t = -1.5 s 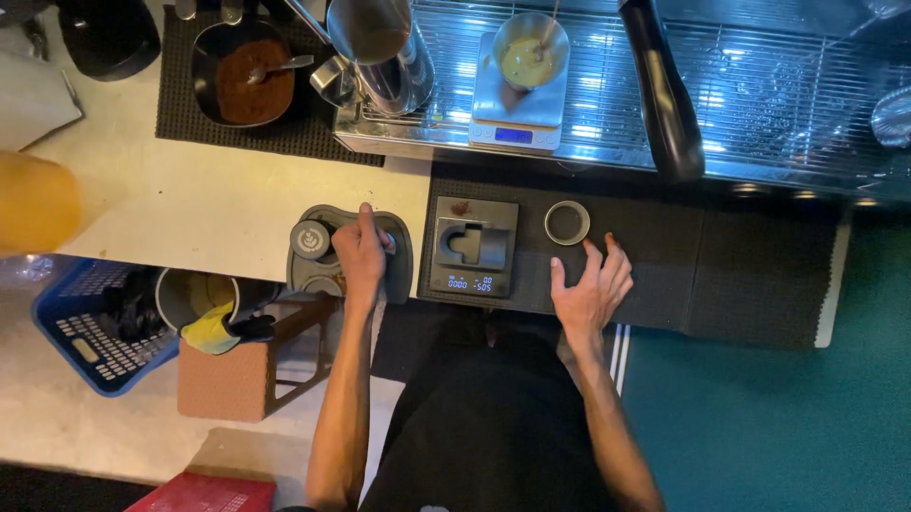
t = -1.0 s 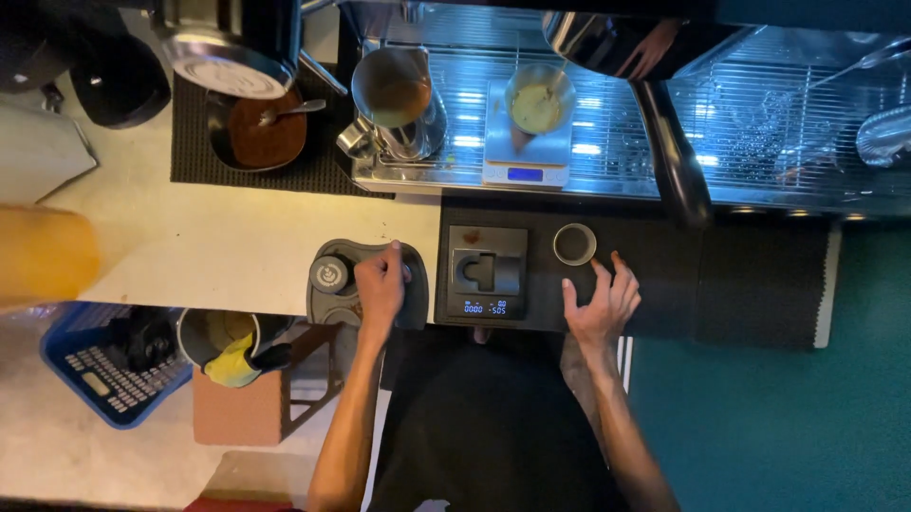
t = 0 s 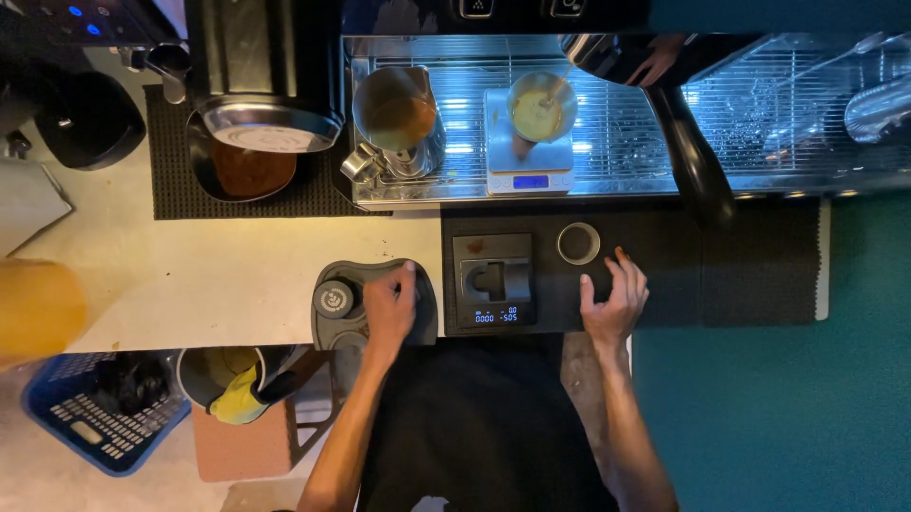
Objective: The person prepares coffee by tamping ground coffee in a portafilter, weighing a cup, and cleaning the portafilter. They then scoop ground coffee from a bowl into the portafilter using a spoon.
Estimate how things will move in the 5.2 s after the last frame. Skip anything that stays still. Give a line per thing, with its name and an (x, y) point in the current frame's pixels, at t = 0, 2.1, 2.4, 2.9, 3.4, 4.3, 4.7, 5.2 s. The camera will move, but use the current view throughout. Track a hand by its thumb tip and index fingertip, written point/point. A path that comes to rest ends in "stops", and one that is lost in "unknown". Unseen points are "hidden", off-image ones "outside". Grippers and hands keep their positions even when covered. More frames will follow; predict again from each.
small steel measuring cup: (538, 111) (538, 111) (538, 111) (546, 112) (584, 99) (449, 103) (500, 123) (559, 148)
silver scale with blue display: (528, 144) (528, 144) (528, 144) (528, 144) (556, 140) (569, 139) stops
left hand: (404, 263)/(410, 305) (408, 264)/(422, 292) (436, 269)/(434, 268) (504, 185)/(493, 146) (535, 162)/(521, 118) (406, 287)/(399, 259) (410, 301)/(406, 273) (404, 304)/(401, 280)

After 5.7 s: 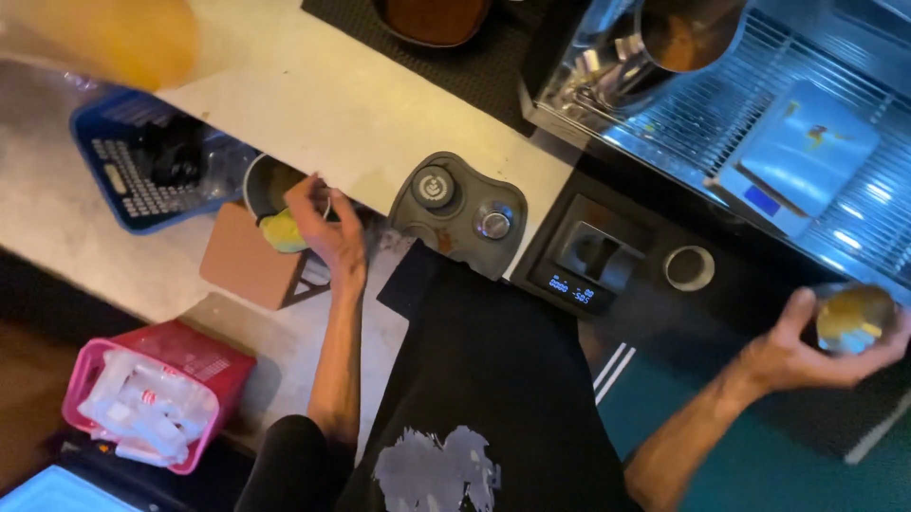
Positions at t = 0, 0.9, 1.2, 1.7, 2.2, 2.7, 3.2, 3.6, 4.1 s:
small steel measuring cup: (851, 320) (769, 329) (769, 329) (769, 329) (769, 329) (769, 329) (769, 329) (769, 329) (781, 334)
yellow and grey cloth: (289, 229) (684, 271) (823, 200) (784, 129) (834, 131) (780, 171) (755, 214) (510, 270) (305, 195)
left hand: (330, 195)/(314, 183) (706, 290)/(690, 218) (742, 235)/(754, 186) (718, 183)/(749, 121) (726, 204)/(753, 133) (724, 198)/(757, 134) (723, 226)/(766, 159) (518, 281)/(524, 244) (291, 173)/(291, 184)
right hand: (802, 284)/(900, 308) (653, 307)/(694, 277) outside/(896, 189) (794, 120)/(817, 80) (838, 142)/(881, 102) (793, 174)/(813, 134) (774, 209)/(786, 185) (676, 318)/(715, 293) (756, 330)/(819, 318)

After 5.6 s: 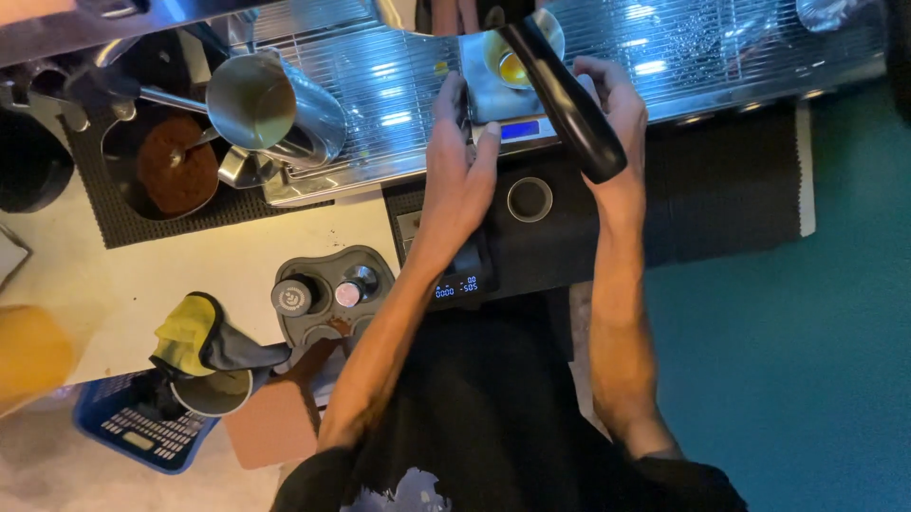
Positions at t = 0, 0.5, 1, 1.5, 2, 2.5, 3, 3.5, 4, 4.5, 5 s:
silver scale with blue display: (512, 88) (585, 69) (596, 78) stops
yellow and grey cloth: (206, 338) (206, 338) (206, 338) (206, 338) (210, 341) (172, 450) (312, 445) (318, 426) (283, 466) (177, 461) (208, 432)
black-handled portafilter: (545, 68) (545, 68) (539, 65) (366, 59) (389, 132) (378, 135) (381, 83) (340, 79) (257, 232) (202, 410) (226, 393)
left hand: (495, 126)/(464, 72) (569, 121)/(524, 65) (538, 190)/(507, 147) (329, 339)/(311, 328) (210, 366)/(224, 379) (98, 486)/(115, 461) (274, 443)/(287, 447) (284, 425)/(290, 439) (239, 463)/(266, 471) outside/(151, 483) (175, 471)/(208, 452)
right hand: (565, 94)/(568, 62) (651, 86)/(655, 50) (577, 93)/(526, 74) (339, 91)/(334, 51) (349, 162)/(348, 147) (357, 150)/(353, 134) (351, 107)/(354, 81) (309, 112)/(305, 86) (249, 274)/(247, 258) (231, 424)/(235, 420) (261, 405)/(263, 405)

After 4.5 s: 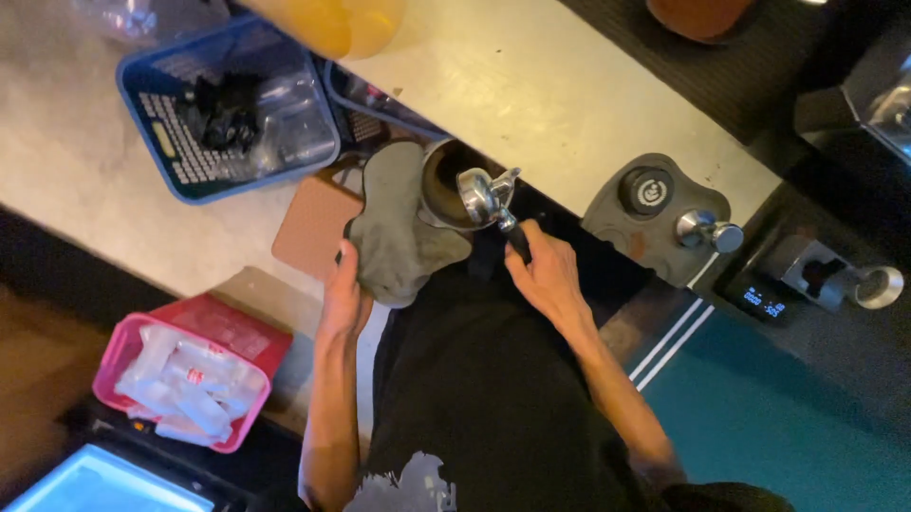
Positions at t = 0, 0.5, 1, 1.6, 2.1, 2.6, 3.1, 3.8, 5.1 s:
yellow and grey cloth: (397, 228) (411, 220) (441, 174) (464, 170) (384, 251) (462, 219) (462, 205) stops
black-handled portafilter: (498, 213) (484, 208) (502, 225) (501, 227) (485, 215) (562, 262) (782, 361) (879, 400) (906, 309)
metal dosing ring: (877, 287) (877, 287) (877, 287) (877, 287) (877, 287) (877, 287) (877, 287) outside (875, 288)
left hand: (348, 236)/(363, 227) (401, 238)/(399, 238) (483, 204)/(474, 207) (466, 190)/(468, 175) (377, 233)/(361, 210) (463, 252)/(467, 226) (686, 317)/(708, 289) outside (845, 328)/(881, 253)
right hand: (508, 247)/(512, 247) (497, 244)/(505, 246) (486, 254)/(492, 258) (484, 251)/(490, 250) (499, 247)/(506, 243) (575, 315)/(553, 321) (761, 409)/(731, 382) (868, 415)/(867, 412) (821, 326)/(822, 344)

